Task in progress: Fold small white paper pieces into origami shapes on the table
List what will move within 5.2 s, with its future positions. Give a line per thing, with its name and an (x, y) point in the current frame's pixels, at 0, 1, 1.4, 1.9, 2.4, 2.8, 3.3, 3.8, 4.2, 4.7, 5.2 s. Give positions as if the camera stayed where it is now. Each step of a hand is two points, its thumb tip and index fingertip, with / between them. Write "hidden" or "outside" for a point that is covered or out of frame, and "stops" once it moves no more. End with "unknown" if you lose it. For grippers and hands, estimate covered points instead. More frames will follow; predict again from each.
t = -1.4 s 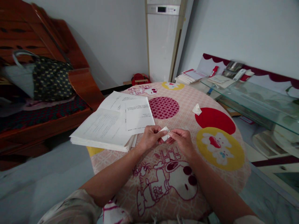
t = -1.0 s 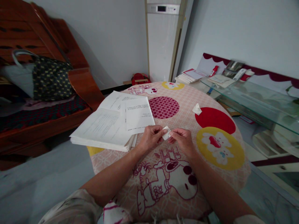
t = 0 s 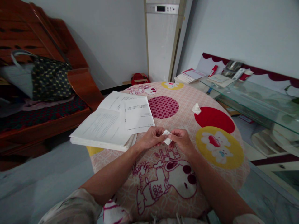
small folded white paper: (167, 138) (167, 134) (169, 132) (165, 134) (164, 137) (162, 136) (161, 137) (164, 134) (167, 130) stops
left hand: (169, 136)/(166, 140) (167, 135)/(168, 128) (164, 136)/(170, 123) (166, 130)/(167, 126) (168, 132)/(169, 127) (165, 133)/(164, 126) (165, 138)/(165, 127) (166, 135)/(166, 128) (168, 134)/(166, 132) stops
right hand: (168, 136)/(170, 140) (172, 132)/(170, 137) (173, 131)/(173, 136) (169, 135)/(167, 132) (170, 135)/(166, 135) (167, 137)/(164, 137) (164, 140)/(164, 141) (167, 136)/(168, 138) (169, 132)/(169, 133) stops

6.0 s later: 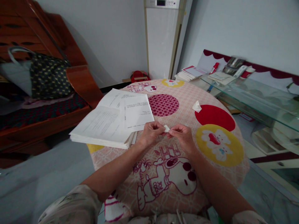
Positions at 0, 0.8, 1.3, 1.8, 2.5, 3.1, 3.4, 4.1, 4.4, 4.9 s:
left hand: (167, 128)/(163, 131) (165, 127)/(162, 130) (165, 128)/(162, 131) (165, 125)/(164, 129) (168, 133)/(164, 134) (169, 132)/(165, 138) (169, 132)/(165, 137) (170, 134)/(165, 138) (170, 131)/(163, 136) (170, 135)/(167, 139)
right hand: (169, 131)/(171, 131) (168, 130)/(168, 135) (168, 130)/(169, 135) (171, 129)/(171, 132) (170, 131)/(172, 134) (170, 131)/(171, 134) (171, 130)/(172, 133) (169, 132)/(171, 135) (168, 133)/(170, 138) (170, 135)/(171, 140)

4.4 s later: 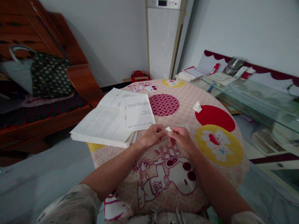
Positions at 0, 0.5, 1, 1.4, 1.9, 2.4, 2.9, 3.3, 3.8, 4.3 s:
small folded white paper: (168, 130) (168, 131) (169, 130) (168, 129) (165, 133) (163, 134) (165, 132) (168, 129) (170, 125) (167, 128)
left hand: (170, 131)/(164, 135) (171, 134)/(167, 139) (170, 131)/(166, 139) (169, 130)/(161, 139) (169, 129)/(163, 136) (167, 129)/(160, 135) (168, 128)/(162, 134) (169, 129)/(164, 135) (167, 124)/(167, 133) (165, 123)/(167, 128)
right hand: (168, 133)/(170, 138) (170, 134)/(172, 140) (171, 133)/(172, 139) (171, 132)/(172, 138) (169, 135)/(171, 142) (167, 134)/(168, 141) (167, 133)/(167, 139) (171, 130)/(170, 137) (172, 128)/(172, 135) (168, 131)/(164, 129)

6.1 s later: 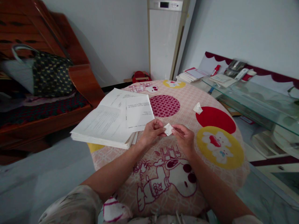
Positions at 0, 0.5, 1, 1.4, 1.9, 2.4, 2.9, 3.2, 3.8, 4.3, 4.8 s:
small folded white paper: (168, 129) (168, 133) (167, 136) (167, 136) (168, 136) (167, 135) (167, 134) (167, 134) (167, 135) stops
left hand: (168, 129)/(162, 127) (166, 132)/(166, 132) (164, 135)/(167, 134) (164, 134)/(167, 134) (166, 134)/(167, 135) (161, 132)/(163, 133) (155, 132)/(156, 133) (153, 133)/(154, 134) (155, 132)/(159, 131) (163, 134)/(166, 132) (162, 136)/(166, 134)
right hand: (173, 130)/(172, 127) (172, 132)/(170, 132) (170, 133)/(167, 133) (171, 134)/(168, 134) (171, 134)/(169, 136) (173, 134)/(172, 135) (178, 136)/(177, 136) (180, 137)/(180, 137) (180, 137)/(177, 133) (174, 135)/(174, 134) (171, 136)/(168, 135)

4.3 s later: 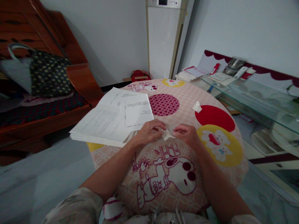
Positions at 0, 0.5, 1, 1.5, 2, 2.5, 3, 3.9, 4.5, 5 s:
left hand: (162, 133)/(166, 131) (162, 135)/(165, 133) (159, 133)/(162, 133) (160, 133)/(162, 133) (160, 133)/(162, 133) (160, 133)/(161, 133) (161, 133)/(163, 129) (159, 131)/(161, 131) (160, 125)/(160, 130) (154, 130)/(162, 128)
right hand: (173, 134)/(173, 133) (170, 135)/(167, 134) (171, 135)/(167, 133) (167, 134)/(166, 136) (167, 134)/(167, 132) (168, 134)/(167, 135) (166, 134)/(165, 131) (168, 135)/(166, 131) (170, 129)/(169, 132) (175, 132)/(179, 137)

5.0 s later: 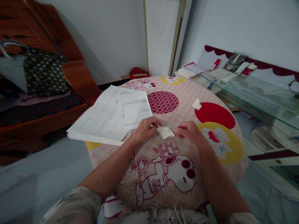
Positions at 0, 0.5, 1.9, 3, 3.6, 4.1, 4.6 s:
small folded white paper: (165, 132) (168, 139) (169, 140) (169, 135) (171, 133) (169, 133) (168, 133)
left hand: (153, 128)/(161, 126) (165, 129)/(167, 131) (164, 140)/(171, 137) (164, 130)/(167, 130) (162, 137)/(168, 138) (162, 135)/(167, 137) (160, 136)/(164, 138)
right hand: (174, 130)/(178, 135) (176, 130)/(174, 130) (173, 132)/(172, 137) (174, 131)/(173, 136) (176, 136)/(172, 125) (176, 134)/(172, 136) (176, 135)/(175, 139)

